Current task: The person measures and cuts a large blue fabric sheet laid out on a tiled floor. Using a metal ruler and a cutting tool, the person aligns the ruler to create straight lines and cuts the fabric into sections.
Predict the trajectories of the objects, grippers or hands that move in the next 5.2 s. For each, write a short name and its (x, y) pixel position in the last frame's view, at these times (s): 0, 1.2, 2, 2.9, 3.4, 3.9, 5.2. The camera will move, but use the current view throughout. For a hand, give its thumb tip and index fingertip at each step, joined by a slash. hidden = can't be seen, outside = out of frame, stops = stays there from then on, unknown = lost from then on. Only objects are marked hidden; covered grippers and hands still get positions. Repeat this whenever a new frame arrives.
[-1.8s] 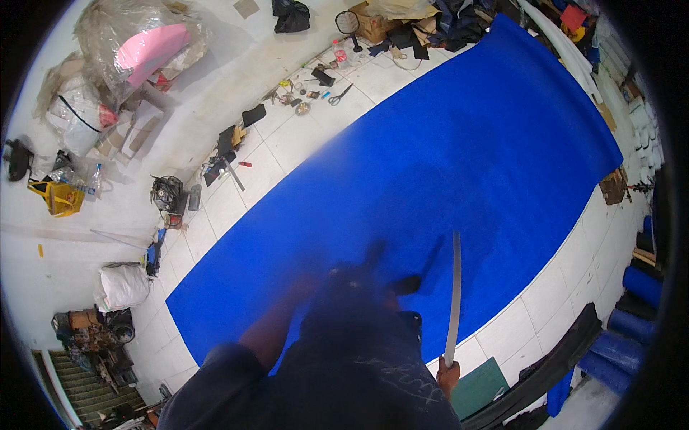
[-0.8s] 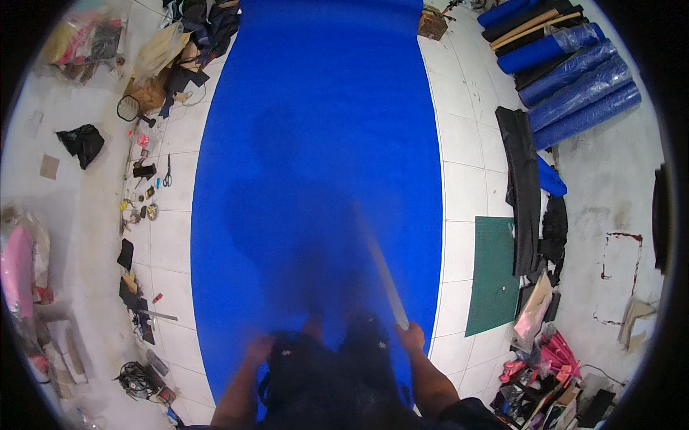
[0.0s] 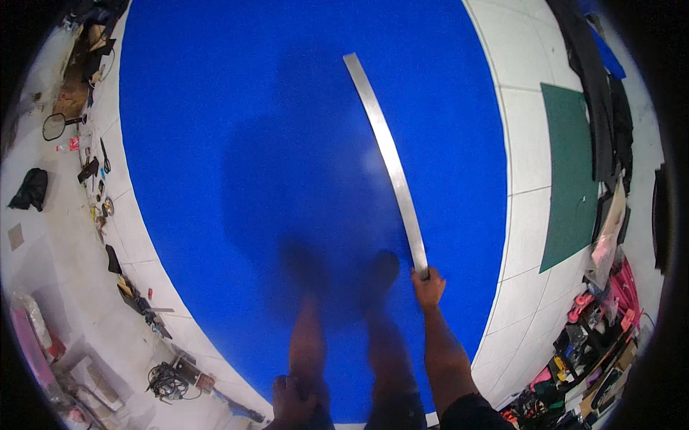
shorter metal ruler: (158, 310) (158, 310) (158, 310) (158, 310) (154, 308) (144, 323) (192, 396)
left hand: (314, 394)/(293, 381) (308, 397)/(296, 390) (259, 411)/(267, 410) (197, 309)/(197, 312) (181, 301)/(183, 308) (174, 322)/(178, 325) (226, 418)/(221, 406)
right hand: (413, 270)/(423, 271) (432, 305)/(442, 291) (255, 391)/(265, 384) (169, 346)/(175, 351) (164, 342)/(168, 351) (169, 339)/(175, 344) (187, 406)/(196, 399)

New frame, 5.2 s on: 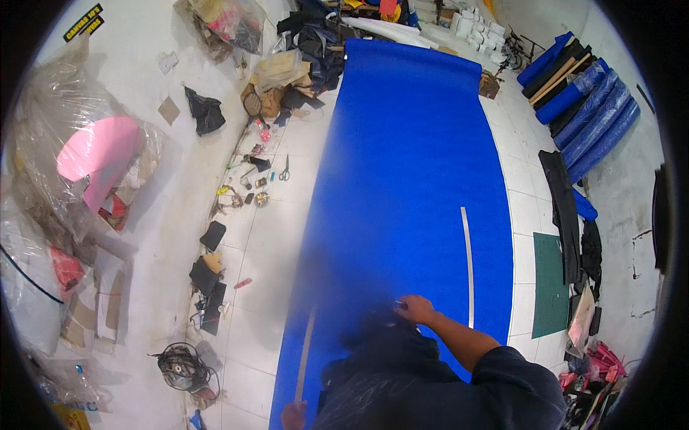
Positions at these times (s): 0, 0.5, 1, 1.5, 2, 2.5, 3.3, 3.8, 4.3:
shorter metal ruler: (305, 360) (398, 319) (470, 283) (491, 243) (499, 200) (533, 204) (523, 180) (520, 165) (532, 174)
left hand: (306, 405)/(290, 399) (360, 367)/(341, 367) (420, 317)/(402, 310) (444, 242)/(429, 235) (479, 172)/(476, 158) (426, 216)/(411, 226) (433, 164)/(424, 169) (450, 156)/(442, 159) (484, 167)/(476, 171)
right hand: (394, 312)/(401, 309) (443, 309)/(445, 301) (480, 286)/(482, 268) (494, 265)/(493, 263) (518, 237)/(523, 247) (540, 236)/(547, 239) (532, 210)/(539, 218) (533, 193)/(539, 200) (544, 200)/(549, 204)

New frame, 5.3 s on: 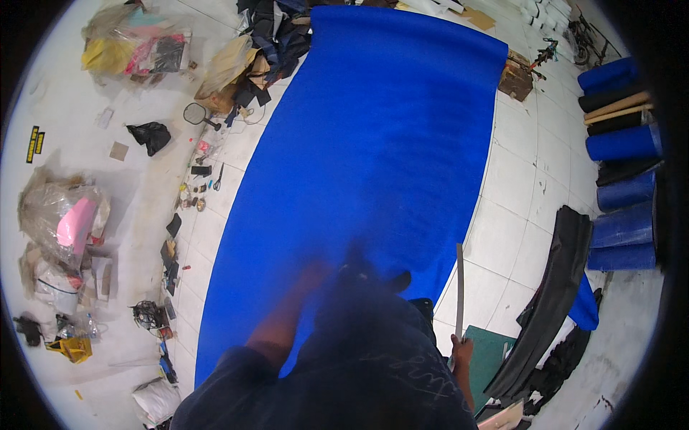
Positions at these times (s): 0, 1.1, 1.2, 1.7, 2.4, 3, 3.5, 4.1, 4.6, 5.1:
shorter metal ruler: (461, 298) (422, 278) (421, 278) (433, 254) (434, 246) stops
left hand: (332, 269)/(324, 270) (287, 242)/(283, 243) (301, 242)/(295, 241) (354, 242)/(351, 235) (390, 193)/(390, 185) (403, 196)/(404, 191) (398, 192)/(400, 188) stops
right hand: (452, 336)/(461, 342) (414, 324)/(424, 332) (415, 325)/(424, 334) (430, 292)/(439, 299) (443, 278)/(448, 279) (453, 261)/(456, 257) (447, 266)/(450, 263) stops

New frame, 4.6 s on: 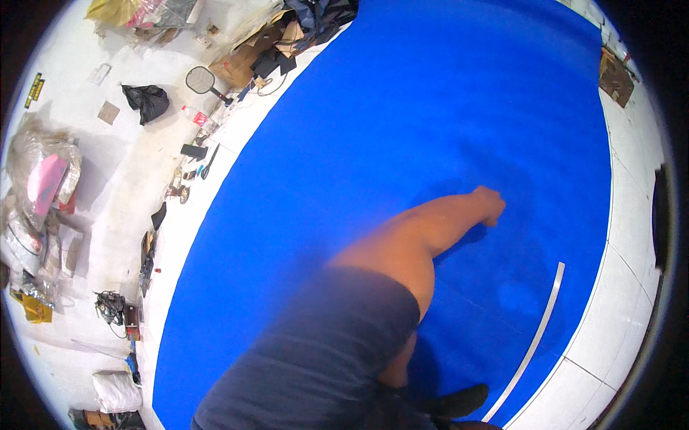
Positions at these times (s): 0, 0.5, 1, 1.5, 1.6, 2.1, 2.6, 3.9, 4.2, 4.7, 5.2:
small marking tool: hidden hidden hidden (599, 300) (564, 305) (547, 330) (543, 330) (541, 332) (542, 330) (547, 334) (553, 367)
left hand: (489, 223)/(490, 214) (490, 220)/(491, 213) (492, 218)/(494, 212) (498, 222)/(501, 216) (499, 224)/(502, 217) (508, 229)/(511, 221) (503, 229)/(508, 223) (503, 231)/(506, 224) (502, 230)/(507, 224) (503, 233)/(504, 224) (476, 226)/(479, 208)
right hand: (541, 377)/(547, 372) (543, 377)/(548, 373) (566, 381)/(572, 378) (591, 305)/(596, 304) (562, 304)/(565, 307) (541, 334)/(550, 330) (536, 336)/(547, 329) (532, 338)/(543, 330) (534, 337)/(545, 330) (539, 340)/(552, 333) (546, 368)/(554, 368)

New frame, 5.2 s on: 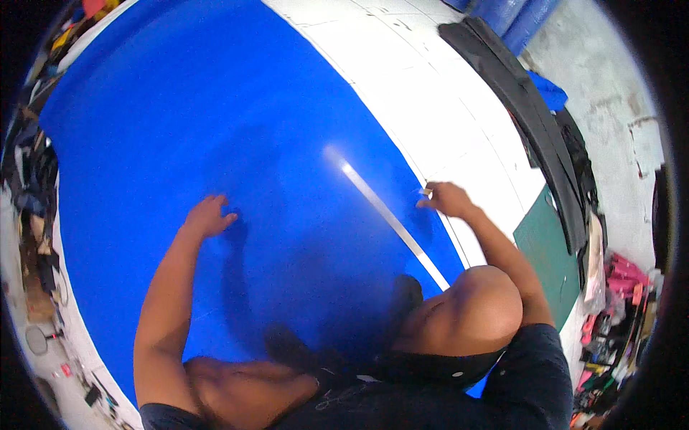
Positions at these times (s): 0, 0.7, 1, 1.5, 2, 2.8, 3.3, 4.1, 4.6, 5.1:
shorter metal ruler: (392, 220) (414, 217) (415, 209) (413, 205) (413, 203) (410, 202) (412, 200) (412, 200) (410, 193) (410, 188)
small marking tool: (425, 193) (431, 248) (431, 240) (438, 251) (440, 251) (442, 253) (442, 256) (451, 267) stops
left hand: (235, 218)/(225, 204) (352, 191)/(340, 165) (377, 179)/(360, 144) (373, 168)/(357, 133) (372, 164)/(354, 128) unknown
right hand: (420, 203)/(428, 192) (420, 253)/(432, 251) (420, 245)/(433, 241) (428, 255)/(440, 252) (430, 254)/(441, 252) (430, 254)/(443, 253) (430, 257)/(442, 255) (438, 269)/(451, 260) (440, 271)/(451, 268) (441, 270)/(452, 267)

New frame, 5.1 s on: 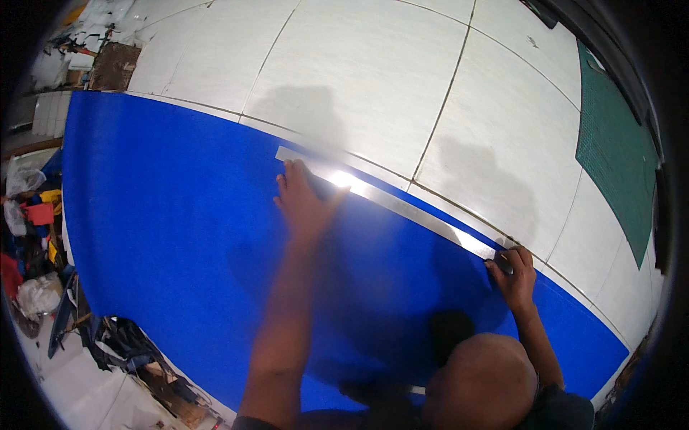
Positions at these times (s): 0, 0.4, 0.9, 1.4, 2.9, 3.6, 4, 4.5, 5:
small marking tool: (504, 257) (503, 259) (503, 258) (505, 250) (279, 122) hidden hidden hidden hidden
right hand: (490, 264)/(503, 255) (489, 266)/(502, 256) (488, 266)/(502, 256) (494, 255)/(506, 247) (279, 135)/(283, 134) (372, 178)/(366, 175) (424, 207)/(419, 203) (317, 161)/(313, 156) (275, 143)/(275, 140)

